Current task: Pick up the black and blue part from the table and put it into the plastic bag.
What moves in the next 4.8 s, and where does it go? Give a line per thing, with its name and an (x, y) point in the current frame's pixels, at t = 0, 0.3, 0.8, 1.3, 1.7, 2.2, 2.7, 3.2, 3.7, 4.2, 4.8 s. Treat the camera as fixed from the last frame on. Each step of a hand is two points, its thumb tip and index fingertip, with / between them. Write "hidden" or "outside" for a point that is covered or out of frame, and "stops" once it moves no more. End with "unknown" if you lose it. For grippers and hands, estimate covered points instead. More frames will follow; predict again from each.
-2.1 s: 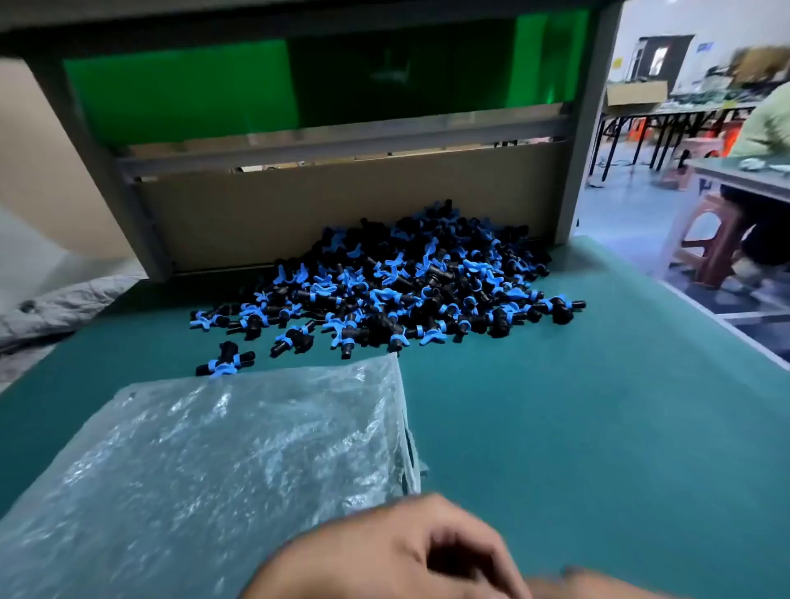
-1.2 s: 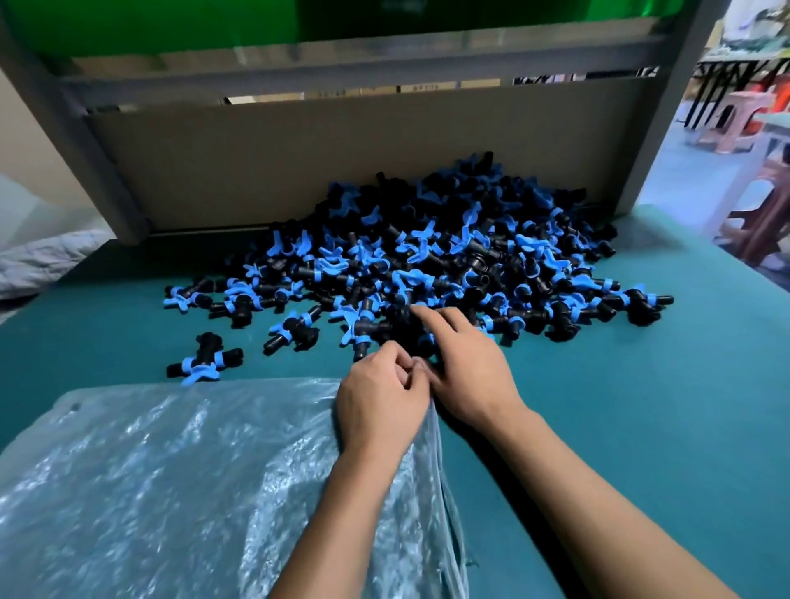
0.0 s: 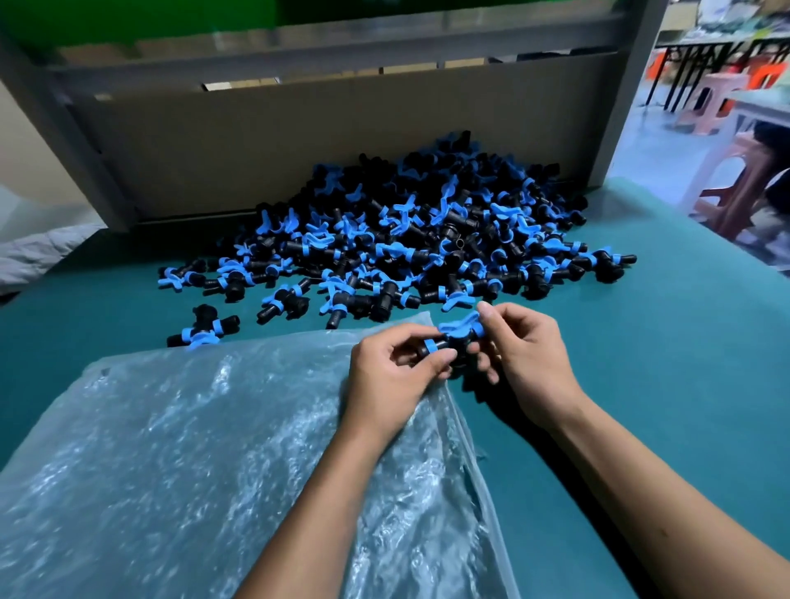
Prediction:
clear plastic zip bag: (228, 469) (228, 469) (228, 469) (228, 469) (241, 467) (238, 477) (220, 442) (223, 435) (243, 430) stops
black and blue valve: (454, 341) (442, 337) (444, 333) (442, 327) (469, 297) (444, 378) (154, 427) stops
black and blue valve: hidden hidden hidden hidden hidden hidden (447, 299) (451, 295) (444, 297) (443, 317) (440, 312)
left hand: (449, 352)/(439, 331) (445, 345)/(426, 336) (443, 346)/(420, 337) (448, 327)/(433, 335) (440, 368)/(410, 380) (415, 290)/(399, 320) (390, 274)/(376, 298) (375, 318)/(376, 336) (441, 308)/(435, 292) (435, 312)/(428, 307) (434, 319)/(423, 312)
right hand: (478, 303)/(473, 329) (450, 334)/(451, 330) (459, 327)/(463, 332) (432, 360)/(449, 320) (494, 310)/(481, 303) (416, 351)/(410, 373) (385, 376)/(371, 383) (443, 303)/(450, 281) (462, 281)/(450, 317) (460, 290)/(452, 304) (450, 314)/(449, 304)

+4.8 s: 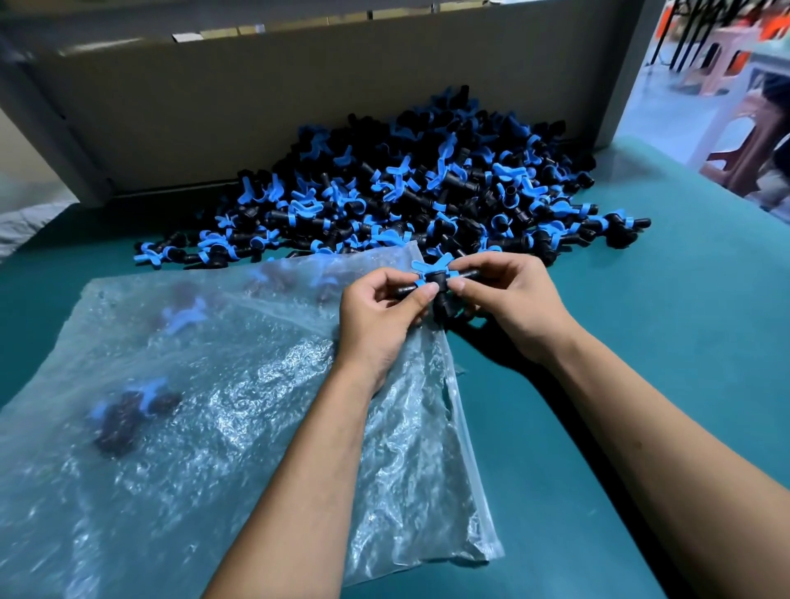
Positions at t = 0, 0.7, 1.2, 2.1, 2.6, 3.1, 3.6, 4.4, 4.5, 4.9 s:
black and blue valve: (439, 283) (478, 228) (447, 268) (151, 351) stops
black and blue valve: hidden hidden hidden hidden (466, 256) (440, 274) (430, 282) (432, 280) (427, 266) (432, 263)
left hand: (433, 290)/(422, 283) (445, 265)/(412, 295) (403, 266)/(400, 290) (389, 252)/(383, 276) (419, 293)/(416, 284) (414, 271)/(416, 261) (423, 263)/(423, 282) (407, 279)/(404, 271) (398, 272)/(391, 268) (398, 258)/(393, 282)
right hand: (450, 285)/(450, 274) (492, 249)/(479, 252) (455, 287)/(458, 261) (443, 272)/(419, 266) (474, 255)/(477, 253) (459, 268)/(461, 257) (446, 285)/(443, 266) (447, 285)/(441, 269) (461, 268)/(455, 256) (448, 272)/(479, 230)

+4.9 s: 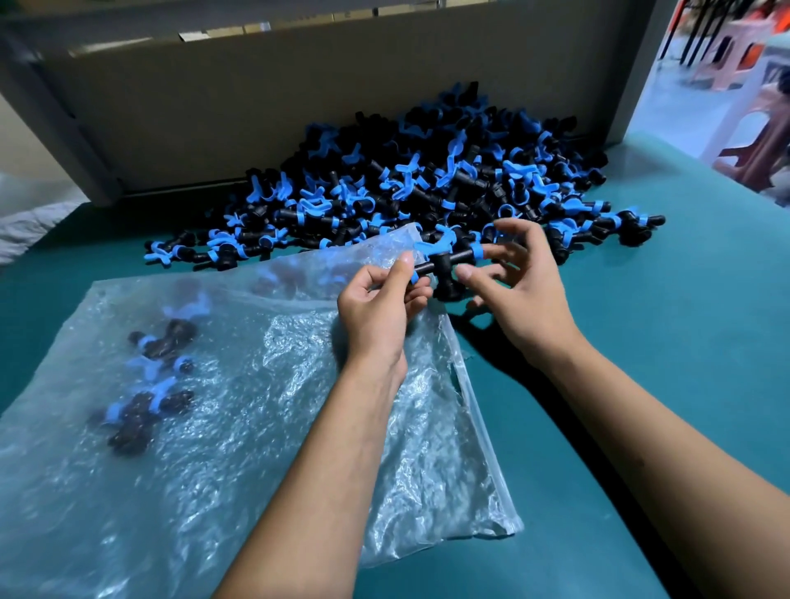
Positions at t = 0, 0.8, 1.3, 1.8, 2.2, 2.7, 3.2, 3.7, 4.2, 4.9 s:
black and blue valve: (442, 262) (490, 238) (356, 290) (217, 345) stops
black and blue valve: hidden hidden hidden hidden (483, 255) (493, 267) (467, 250) (444, 266) (442, 276) (440, 253)
left hand: (408, 256)/(404, 280) (422, 304)/(413, 297) (405, 245)/(406, 243) (400, 242)/(402, 242) (423, 292)/(424, 294) (426, 295)/(423, 294) (433, 265)/(421, 244) (420, 278)/(416, 272) (442, 290)/(437, 277) (423, 253)/(421, 276)
right hand: (459, 271)/(491, 228) (511, 244)/(496, 238) (414, 304)/(411, 288) (424, 278)/(403, 279) (485, 276)/(496, 251) (476, 277)/(493, 270) (492, 238)/(496, 252) (456, 257)/(464, 267) (452, 269)/(456, 265) (440, 280)/(452, 258)

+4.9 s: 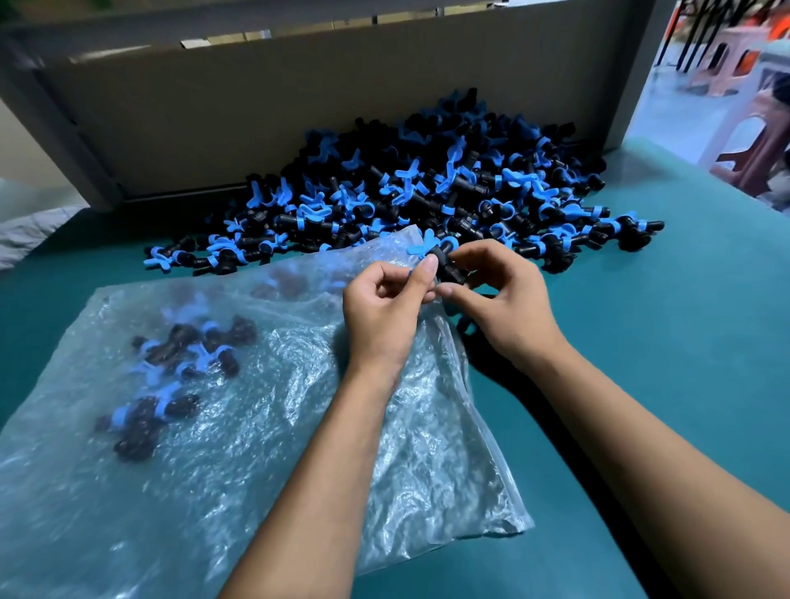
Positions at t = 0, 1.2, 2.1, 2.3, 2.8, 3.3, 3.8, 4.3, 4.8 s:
black and blue valve: (439, 259) (237, 377) stops
black and blue valve: hidden hidden (495, 256) (440, 263) (433, 278) (432, 286) (424, 257) (493, 226) (471, 244)
left hand: (422, 259)/(421, 281) (406, 243)/(405, 241) (413, 293)/(411, 299) (429, 261)/(429, 273) (429, 286)/(413, 284) (423, 290)/(412, 282) (406, 267)/(397, 278) (453, 279)/(424, 300) (411, 282)/(403, 287)
right hand: (440, 285)/(452, 264) (385, 340)/(390, 335) (479, 261)/(496, 262) (442, 276)/(453, 278) (446, 273)/(450, 268) (444, 283)/(445, 276) (453, 266)/(470, 258) (513, 236)/(495, 255) (479, 269)/(487, 238)

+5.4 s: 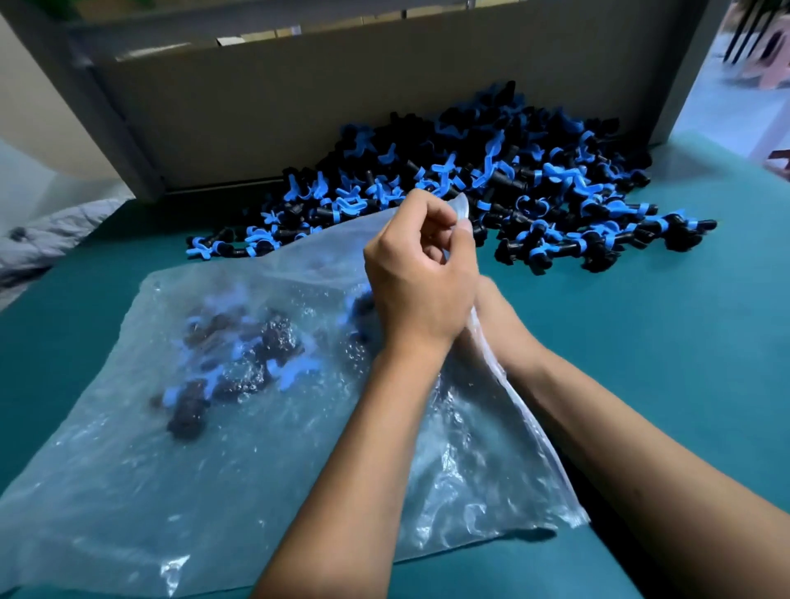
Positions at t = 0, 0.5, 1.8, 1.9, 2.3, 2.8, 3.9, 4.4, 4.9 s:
black and blue valve: (362, 319) (309, 377) stops
black and blue valve: (531, 251) (528, 249) (482, 279) (480, 280) (479, 275) (477, 250) (482, 287) (383, 344) (345, 416)
left hand: (452, 225)/(448, 237) (459, 279)/(454, 285) (459, 279)/(450, 276) (459, 284)/(453, 278) (462, 286)/(457, 273) (451, 258)/(439, 266) (432, 245)/(434, 259) (442, 228)/(440, 244) (439, 223)/(436, 241)
right hand: (426, 303)/(418, 294) (531, 278)/(518, 258) (494, 276)/(487, 259) (491, 277)/(491, 264) (489, 275)/(495, 254) (474, 279)/(498, 260) (458, 302)/(455, 279) (436, 329)/(438, 333) (425, 325)/(420, 326)

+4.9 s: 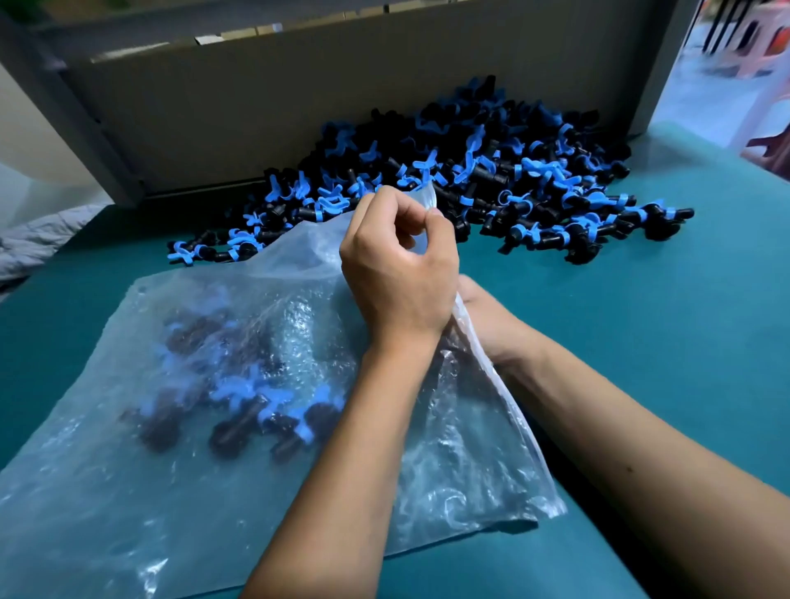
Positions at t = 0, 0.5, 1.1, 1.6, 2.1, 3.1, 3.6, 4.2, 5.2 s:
black and blue valve: (583, 238) (577, 245) (456, 254) (460, 260) (460, 264) (495, 225) (490, 232) hidden (317, 345)
left hand: (418, 220)/(416, 238) (447, 299)/(448, 299) (451, 263)/(449, 261) (450, 272)/(436, 264) (443, 273)/(431, 263) (422, 236)/(433, 263) (431, 275)/(432, 287) (421, 221)/(421, 237) (443, 271)/(442, 276)
right hand: (408, 323)/(402, 323) (551, 269)/(566, 260) (477, 251)/(498, 271) (471, 256)/(466, 264) (470, 261)/(469, 258) (496, 243)/(488, 250) (496, 251)/(495, 240) (404, 353)/(395, 340) (532, 238)/(517, 234)

